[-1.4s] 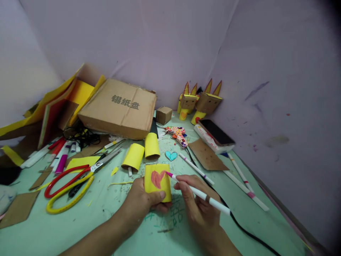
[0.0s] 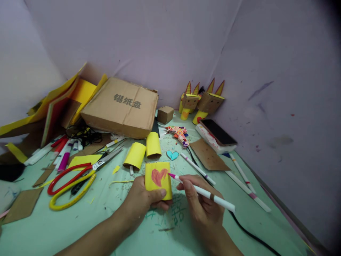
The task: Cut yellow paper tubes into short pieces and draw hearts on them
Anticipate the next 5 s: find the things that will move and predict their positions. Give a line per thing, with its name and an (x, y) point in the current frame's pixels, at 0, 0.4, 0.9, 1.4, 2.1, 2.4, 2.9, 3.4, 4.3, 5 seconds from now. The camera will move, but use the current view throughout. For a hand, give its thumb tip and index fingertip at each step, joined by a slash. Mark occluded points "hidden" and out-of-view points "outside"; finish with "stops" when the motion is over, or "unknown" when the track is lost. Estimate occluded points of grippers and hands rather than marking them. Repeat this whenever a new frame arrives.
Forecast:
white marker with pink tip: (202, 192) (203, 192) (203, 192) (202, 191) (203, 192) (198, 194) (197, 195) (200, 194) (194, 195) (198, 191)
right hand: (185, 182)/(178, 183) (186, 182)/(178, 181) (187, 181)/(179, 188) (187, 181)/(178, 186) (187, 181)/(176, 184) (182, 186)/(173, 189) (182, 187)/(173, 187) (183, 185)/(175, 181) (177, 189)/(168, 188) (182, 185)/(175, 181)

